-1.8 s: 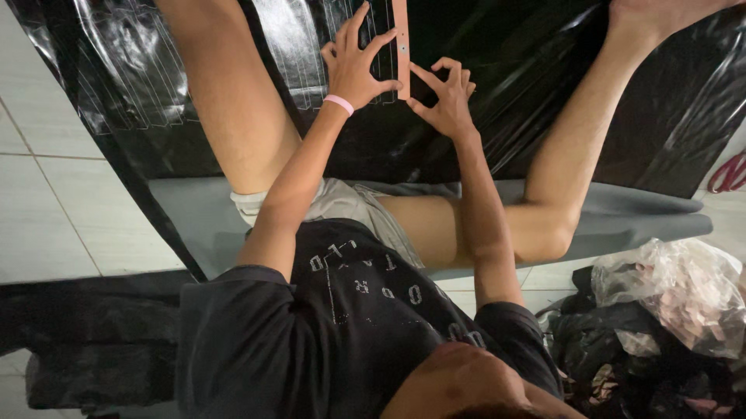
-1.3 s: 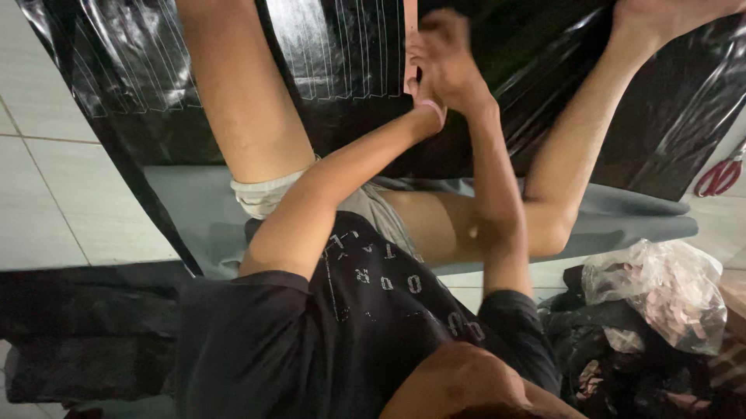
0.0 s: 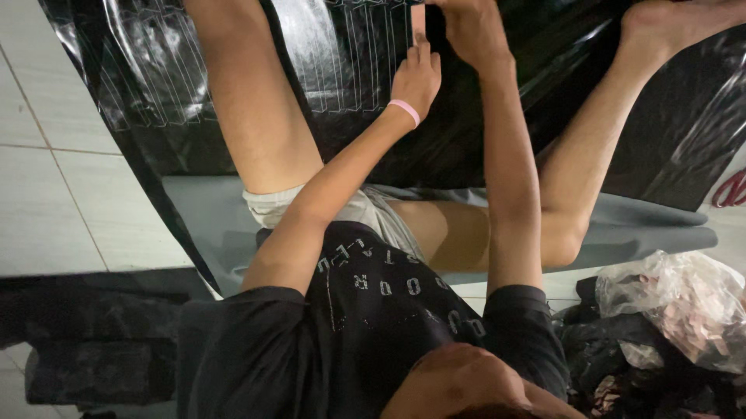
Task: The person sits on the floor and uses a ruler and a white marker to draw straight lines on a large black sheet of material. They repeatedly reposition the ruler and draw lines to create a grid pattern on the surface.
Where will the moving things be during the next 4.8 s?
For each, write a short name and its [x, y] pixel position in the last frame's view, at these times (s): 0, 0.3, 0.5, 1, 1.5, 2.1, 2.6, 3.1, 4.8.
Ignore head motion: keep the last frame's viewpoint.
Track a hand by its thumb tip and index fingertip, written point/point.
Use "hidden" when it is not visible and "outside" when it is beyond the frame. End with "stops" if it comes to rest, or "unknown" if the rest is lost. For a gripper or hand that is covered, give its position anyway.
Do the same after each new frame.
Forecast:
pink strip ruler template: [418, 33] [421, 45] [420, 46] [415, 54] [417, 57] [448, 31] [433, 55] [428, 55] [433, 45]
thin white marker pen: hidden hidden [432, 81] [431, 104] [429, 63] [497, 78] hidden hidden hidden
left hand: [423, 69]/[426, 54] [412, 73]/[422, 39] [416, 84]/[418, 38] [413, 87]/[414, 34] [413, 91]/[417, 31] [446, 66]/[436, 61] [417, 71]/[416, 46] [422, 83]/[424, 40] [442, 87]/[442, 79]

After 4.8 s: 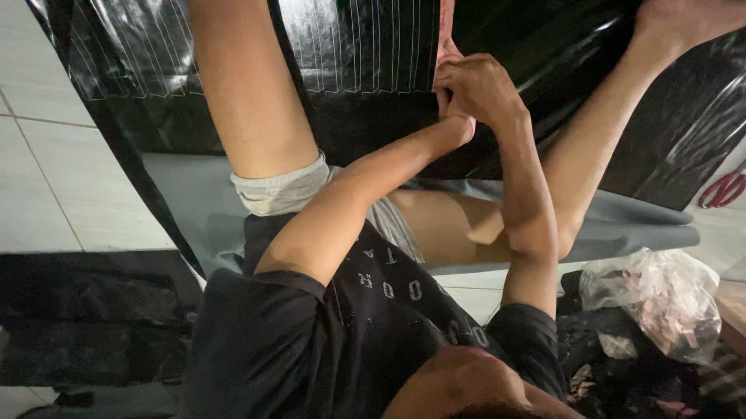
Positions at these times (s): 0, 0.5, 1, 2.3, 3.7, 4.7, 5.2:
pink strip ruler template: [445, 33] [449, 40] [454, 19] [444, 42] outside outside [416, 63]
left hand: [452, 77]/[452, 68] [447, 85]/[469, 56] [448, 63]/[452, 35] [440, 102]/[456, 57] [246, 175]/[239, 157] [30, 212]/[10, 217] outside
right hand: [449, 91]/[441, 87] [475, 4]/[461, 5] [499, 3]/outside [514, 64]/[505, 55] [519, 282]/[523, 276] [411, 227]/[414, 216] [418, 197]/[416, 185]

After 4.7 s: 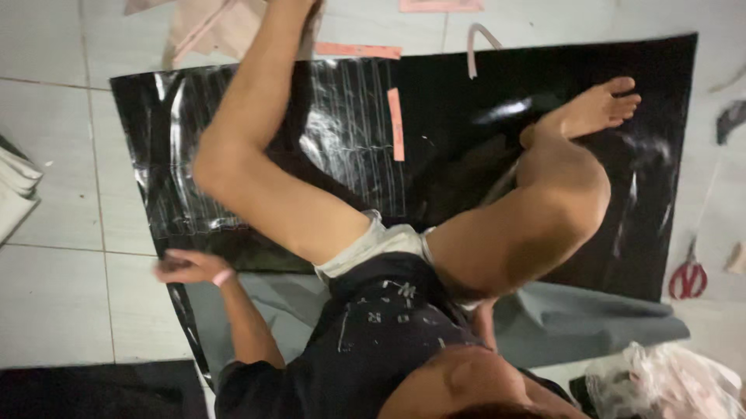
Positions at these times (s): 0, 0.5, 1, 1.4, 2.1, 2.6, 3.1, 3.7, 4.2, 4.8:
pink strip ruler template: [396, 123] [409, 102] [395, 180] stops
pink strip ruler template: [358, 51] [358, 51] [386, 9] outside outside [411, 35] [410, 28] [407, 31] stops
left hand: [171, 248]/[157, 256] [372, 30]/outside [385, 12]/[380, 5] outside outside [412, 55]/[397, 12] [417, 59]/[403, 4] [411, 57]/[395, 3] [411, 56]/[394, 4] [411, 59]/[391, 9]
right hand: [442, 188]/[441, 179] [439, 169]/[435, 160] [450, 159]/[447, 151] [449, 126]/[449, 122] [461, 81]/[462, 79] [428, 79]/[427, 39] [423, 65]/[422, 30] [423, 60]/[420, 28] [421, 61]/[417, 30] outside

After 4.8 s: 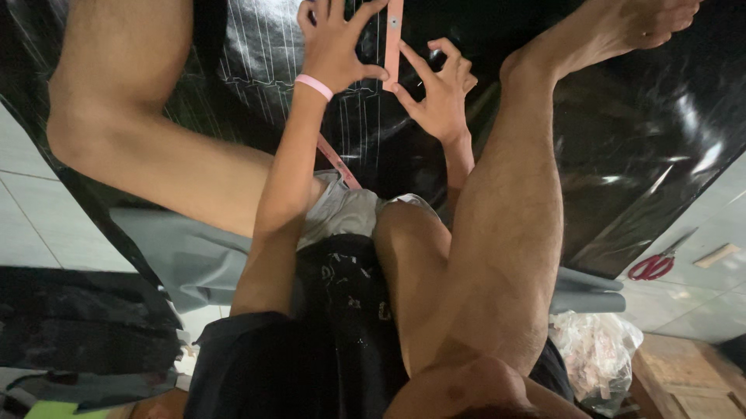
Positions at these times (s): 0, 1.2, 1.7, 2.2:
pink strip ruler template: [393, 28] [409, 32] [406, 30] [402, 27]
left hand: [387, 80]/[383, 4] [395, 69]/[419, 22] [413, 38]/[413, 23] [395, 69]/[397, 8]
right hand: outside/[688, 6] outside outside outside/[697, 2]

